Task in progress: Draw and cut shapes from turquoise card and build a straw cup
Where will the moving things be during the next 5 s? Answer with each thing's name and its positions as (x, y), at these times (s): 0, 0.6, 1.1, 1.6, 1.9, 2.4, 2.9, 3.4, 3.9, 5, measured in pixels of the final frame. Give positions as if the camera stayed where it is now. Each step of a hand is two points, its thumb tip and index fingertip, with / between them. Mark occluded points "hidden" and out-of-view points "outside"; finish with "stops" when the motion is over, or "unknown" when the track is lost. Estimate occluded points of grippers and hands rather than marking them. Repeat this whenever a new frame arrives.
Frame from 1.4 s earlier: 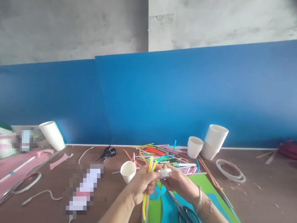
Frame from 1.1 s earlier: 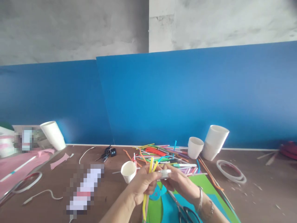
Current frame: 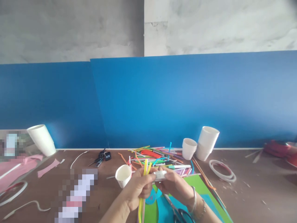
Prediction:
bundle of yellow and pink straws: (142, 191) (144, 191) (143, 192) (139, 189) (138, 188) (138, 188) (138, 186) (141, 190) (143, 189) (150, 201)
small clear tape roll: (160, 176) (161, 177) (161, 178) (158, 171) (158, 170) (156, 169) (154, 170) (161, 175) (163, 169) (169, 170)
left hand: (157, 175)/(155, 174) (157, 174)/(155, 175) (157, 176)/(154, 177) (154, 167)/(150, 171) (153, 166)/(150, 171) (151, 166)/(148, 173) (150, 167)/(147, 172) (153, 168)/(152, 174) (155, 167)/(154, 174) (165, 187)/(165, 195)
right hand: (164, 174)/(164, 181) (164, 175)/(165, 182) (164, 177)/(164, 185) (158, 174)/(158, 176) (157, 176)/(158, 177) (158, 176)/(157, 175) (155, 179)/(152, 164) (158, 175)/(152, 173) (163, 165)/(161, 170) (161, 166)/(158, 166)

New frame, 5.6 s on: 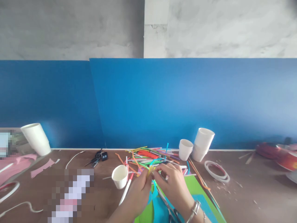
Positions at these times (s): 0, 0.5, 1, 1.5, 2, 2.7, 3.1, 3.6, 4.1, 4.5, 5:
bundle of yellow and pink straws: (142, 194) (140, 194) (141, 194) (139, 193) (135, 198) (134, 197) (136, 190) (133, 190) (129, 191) (134, 188) (134, 188)
small clear tape roll: (162, 174) (160, 174) (159, 174) (156, 174) (155, 171) (156, 169) (155, 178) (162, 166) (159, 172) (157, 180) (157, 178)
left hand: (154, 173)/(153, 179) (151, 176)/(154, 177) (152, 173)/(154, 181) (151, 171)/(153, 183) (162, 192)/(157, 209) (153, 185)/(155, 198) (149, 171)/(150, 176) (153, 192)/(153, 190) (151, 181)/(150, 182) (149, 168)/(148, 178) (150, 167)/(146, 177)
right hand: (156, 171)/(155, 176) (154, 170)/(155, 176) (155, 168)/(153, 165) (159, 175)/(153, 164) (155, 170)/(153, 160) (158, 170)/(154, 158) (155, 182)/(152, 165) (165, 158)/(161, 157) (161, 168)/(158, 163) (157, 183)/(154, 174) (159, 181)/(156, 175)

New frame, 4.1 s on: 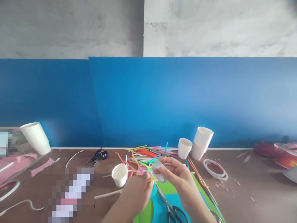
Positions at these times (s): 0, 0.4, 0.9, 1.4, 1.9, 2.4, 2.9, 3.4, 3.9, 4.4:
bundle of yellow and pink straws: (129, 189) (133, 186) (133, 186) (133, 187) (136, 193) (136, 191) (131, 189) (136, 187) (142, 194) (134, 188)
small clear tape roll: (158, 170) (156, 178) (156, 177) (154, 173) (156, 167) (157, 164) (154, 170) (158, 175) (160, 174) (157, 172)
left hand: (150, 179)/(149, 180) (148, 167)/(147, 176) (149, 165)/(145, 175) (159, 182)/(151, 192) (165, 195)/(152, 204) (163, 187)/(159, 189) (153, 177)/(153, 184) (150, 164)/(151, 168) (154, 168)/(152, 172) (148, 164)/(146, 173)
right hand: (160, 166)/(157, 161) (156, 181)/(153, 172) (158, 180)/(155, 173) (162, 166)/(153, 162) (161, 165)/(155, 155) (158, 164)/(157, 153) (156, 175)/(152, 161) (157, 179)/(152, 165) (156, 176)/(153, 167) (154, 177)/(151, 168)

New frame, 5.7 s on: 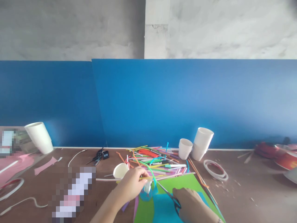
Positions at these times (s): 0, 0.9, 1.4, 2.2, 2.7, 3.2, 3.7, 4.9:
bundle of yellow and pink straws: (125, 180) (127, 176) (125, 176) (125, 175) (125, 175) (123, 177) (139, 187) (153, 187)
small clear tape roll: (148, 186) (145, 194) (144, 193) (144, 194) (143, 194) (135, 190) stops
large black-handled scissors: (172, 197) (160, 191) (158, 191) (159, 189) (159, 189) (157, 190) (150, 214) (146, 211)
left hand: (146, 179)/(149, 182) (148, 183)/(152, 186) (144, 181)/(149, 184) (146, 178)/(148, 182) (146, 179)/(149, 181) (145, 176)/(148, 176) (148, 167)/(145, 167) (158, 182)/(155, 175)
right hand: (185, 207)/(178, 206) (171, 199)/(163, 195) (167, 200)/(159, 192) (168, 198)/(161, 189) (168, 199)/(163, 192) (168, 201)/(161, 193) (157, 220)/(150, 207) (158, 158)/(160, 168)

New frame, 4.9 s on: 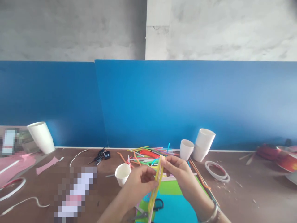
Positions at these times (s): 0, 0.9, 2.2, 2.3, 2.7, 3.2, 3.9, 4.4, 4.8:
bundle of yellow and pink straws: (155, 187) (154, 176) (142, 190) (141, 192) (150, 193) (158, 187) (158, 182) (156, 182) (154, 181)
left hand: (160, 183)/(157, 175) (154, 166)/(149, 165) (151, 170)/(143, 175) (151, 174)/(143, 179) (159, 179)/(151, 176) (158, 182)/(160, 180) (156, 169)/(157, 174) (157, 169)/(157, 173) (158, 171)/(156, 172)
right hand: (160, 159)/(163, 169) (153, 167)/(148, 161) (152, 173)/(151, 181) (152, 176)/(152, 186) (150, 168)/(147, 168) (157, 161)/(155, 167) (158, 161)/(157, 164) (158, 159)/(156, 158) (160, 159)/(160, 166)

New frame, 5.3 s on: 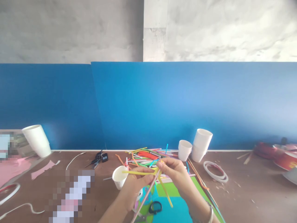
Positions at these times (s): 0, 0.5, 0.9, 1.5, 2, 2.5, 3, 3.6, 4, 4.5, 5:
bundle of yellow and pink straws: (152, 184) (158, 190) (155, 189) (151, 170) (166, 162) (162, 175) (162, 177) (162, 178) (161, 178) (162, 175) (166, 174)
white paper cup: (120, 177) (120, 177) (120, 177) (122, 175) (130, 177) (147, 184) (147, 186) (149, 188) (152, 189) (152, 187) (151, 186)
left hand: (153, 174)/(153, 172) (154, 180)/(154, 183) (147, 167)/(152, 175) (132, 183)/(125, 157) (132, 182)/(129, 165) (147, 193)/(147, 172) (149, 197)/(148, 173) (150, 202)/(151, 174) (154, 202)/(154, 176) (154, 200)/(154, 175) (153, 200)/(151, 174)
right hand: (157, 162)/(157, 169) (153, 177)/(157, 184) (152, 171)/(153, 179) (168, 150)/(168, 158) (177, 152)/(175, 151) (171, 171)/(170, 172) (171, 173)/(168, 174) (169, 171)/(166, 173) (164, 176)/(162, 178) (160, 176)/(155, 179) (157, 177)/(153, 181)

